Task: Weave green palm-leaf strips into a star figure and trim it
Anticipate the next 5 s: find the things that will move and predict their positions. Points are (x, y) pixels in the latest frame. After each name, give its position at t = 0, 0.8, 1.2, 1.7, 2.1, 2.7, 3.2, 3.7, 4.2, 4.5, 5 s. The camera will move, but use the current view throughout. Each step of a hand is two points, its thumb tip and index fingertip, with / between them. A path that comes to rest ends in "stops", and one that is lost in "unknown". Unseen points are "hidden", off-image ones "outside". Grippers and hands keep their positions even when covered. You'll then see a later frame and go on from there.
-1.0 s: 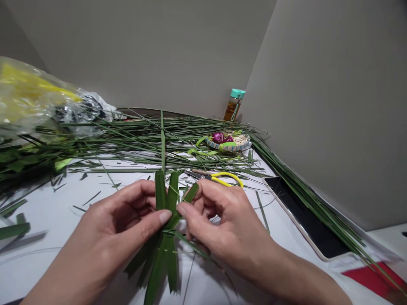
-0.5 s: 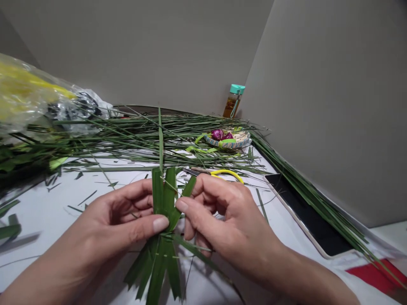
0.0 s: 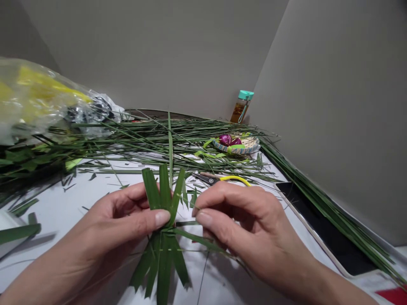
woven green palm-leaf figure: (165, 230) (164, 236) (165, 235) (165, 233) (168, 232) (170, 232) (166, 229) (168, 233) (168, 235) (170, 237) (171, 237)
left hand: (171, 215)/(169, 183) (161, 199)/(166, 181) (161, 202)/(166, 184) (162, 216)/(161, 190) (163, 222)/(160, 201) (171, 221)/(164, 203) (167, 211)/(168, 193) (171, 195)/(175, 181) (179, 213)/(177, 191) (176, 217)/(174, 195) (180, 198)/(185, 186)
right hand: (196, 216)/(198, 232) (203, 224)/(216, 255) (202, 224)/(194, 251) (206, 237)/(196, 260) (205, 238)/(188, 261) (201, 238)/(201, 257) (198, 226)/(181, 238) (201, 224)/(175, 233) (206, 224)/(178, 231) (203, 222)/(174, 237) (204, 221)/(171, 234)

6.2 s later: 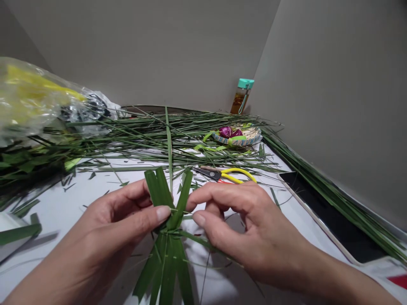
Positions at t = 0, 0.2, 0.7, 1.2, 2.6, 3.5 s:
left hand: (173, 219)/(169, 184) (170, 199)/(168, 179) (169, 185)/(174, 170) (169, 209)/(166, 180) (174, 208)/(170, 178) (172, 205)/(163, 178)
right hand: (200, 213)/(182, 221) (203, 215)/(184, 224) (206, 218)/(185, 226) (209, 220)/(187, 224) (206, 229)/(188, 225) (208, 227)/(188, 223)

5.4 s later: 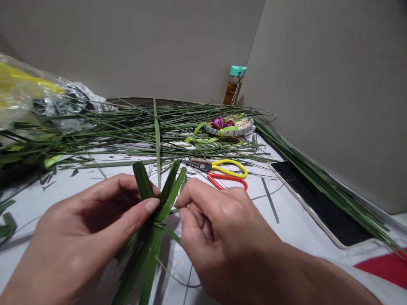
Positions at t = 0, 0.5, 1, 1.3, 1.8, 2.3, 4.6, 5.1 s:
woven green palm-leaf figure: (153, 225) (152, 223) (155, 221) (154, 223) (154, 220) (155, 222) (168, 193) (182, 153)
right hand: (187, 221)/(184, 219) (186, 207)/(188, 219) (189, 213)/(184, 217) (186, 214)/(179, 213) (182, 202)/(176, 212) (188, 198)/(169, 216) (181, 171)/(191, 178) (198, 143)/(212, 150)

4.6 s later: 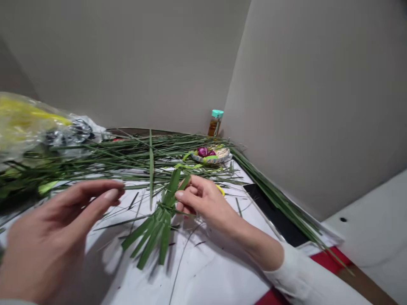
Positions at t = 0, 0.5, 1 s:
woven green palm-leaf figure: (164, 210) (175, 181) (166, 198)
right hand: (173, 193)/(181, 198) (186, 173)/(195, 178) (176, 184)/(181, 189)

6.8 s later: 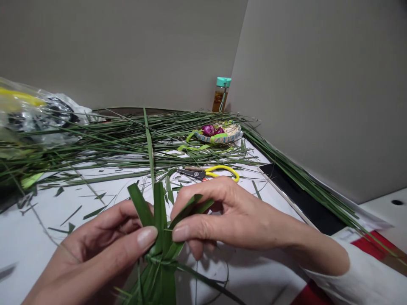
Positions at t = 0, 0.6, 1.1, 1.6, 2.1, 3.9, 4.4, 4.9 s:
woven green palm-leaf figure: (162, 261) (159, 264) (154, 260) (154, 259) (153, 255) (172, 257) (172, 255) (167, 262)
right hand: (163, 245)/(175, 238) (160, 254)/(173, 227) (155, 250)/(170, 213) (151, 253)/(166, 215) (165, 231)/(188, 235) (193, 238)/(210, 243) (193, 232)/(197, 246) (172, 240)/(188, 240)

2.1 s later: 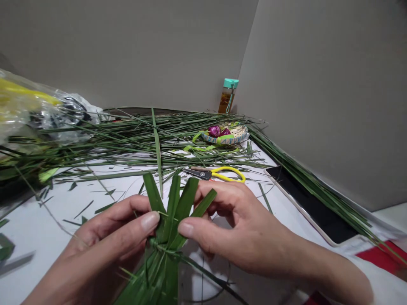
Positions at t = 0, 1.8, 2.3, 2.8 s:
woven green palm-leaf figure: (165, 250) (183, 253) (183, 251) (177, 258)
left hand: (157, 220)/(153, 200) (182, 225)/(162, 225) unknown
right hand: (177, 227)/(199, 232) (202, 236)/(220, 241) (202, 230)/(208, 243) (184, 237)/(200, 237)

